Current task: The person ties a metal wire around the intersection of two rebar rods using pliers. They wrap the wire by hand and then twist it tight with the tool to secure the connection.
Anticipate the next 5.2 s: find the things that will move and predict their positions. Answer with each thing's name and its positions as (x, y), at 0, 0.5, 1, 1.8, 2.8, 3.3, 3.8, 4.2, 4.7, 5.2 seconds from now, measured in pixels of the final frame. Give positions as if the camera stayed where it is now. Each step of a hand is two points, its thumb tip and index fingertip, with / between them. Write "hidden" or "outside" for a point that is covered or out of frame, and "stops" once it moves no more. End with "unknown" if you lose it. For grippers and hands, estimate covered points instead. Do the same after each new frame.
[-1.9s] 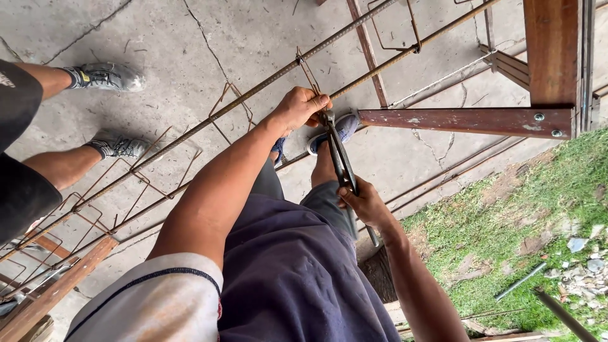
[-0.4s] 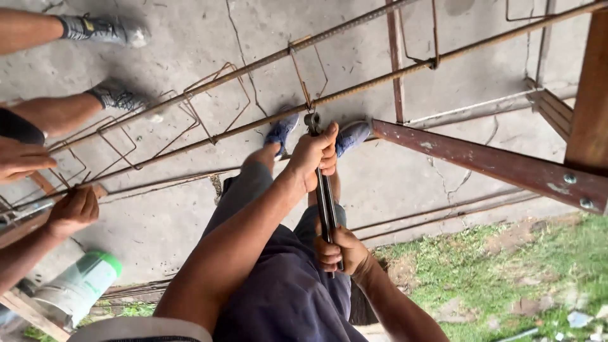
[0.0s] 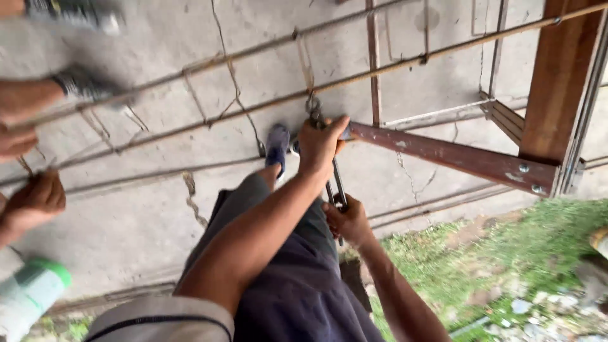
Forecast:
long steel pliers: (330, 166) (324, 164) (321, 177) (334, 177) (332, 165) (348, 157) (343, 174) (344, 162) (338, 160) (336, 175)
left hand: (346, 119)/(334, 128) (342, 118)/(330, 130) (343, 145)/(338, 153) (349, 136)/(340, 154) (346, 131)/(340, 141) (344, 118)/(343, 127) (334, 126)/(351, 134) (347, 121)/(349, 151) (336, 108)/(348, 128) (336, 131)/(337, 141)
right hand: (325, 206)/(329, 209) (318, 203)/(321, 219) (310, 225)/(318, 222) (336, 230)/(342, 212) (332, 218)/(352, 200) (360, 218)/(375, 190) (350, 215)/(346, 205) (354, 216)/(370, 197) (351, 225)/(363, 183) (338, 213)/(342, 196)

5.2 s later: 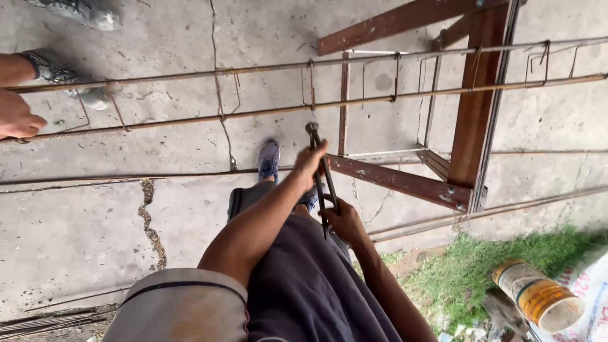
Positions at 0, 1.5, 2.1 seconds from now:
long steel pliers: (322, 176) (309, 172) (321, 173)
left hand: (327, 139)/(324, 150) (264, 113)/(270, 106) (259, 109)/(269, 103)
right hand: (321, 208)/(324, 196) (305, 172)/(305, 184) (318, 165)/(317, 181)

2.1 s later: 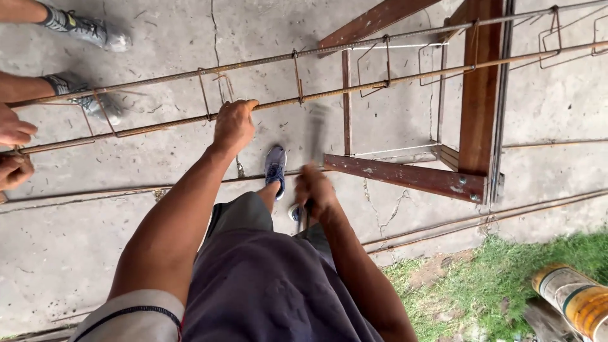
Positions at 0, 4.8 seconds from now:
left hand: (248, 112)/(258, 105) outside
right hand: (307, 163)/(307, 180) outside

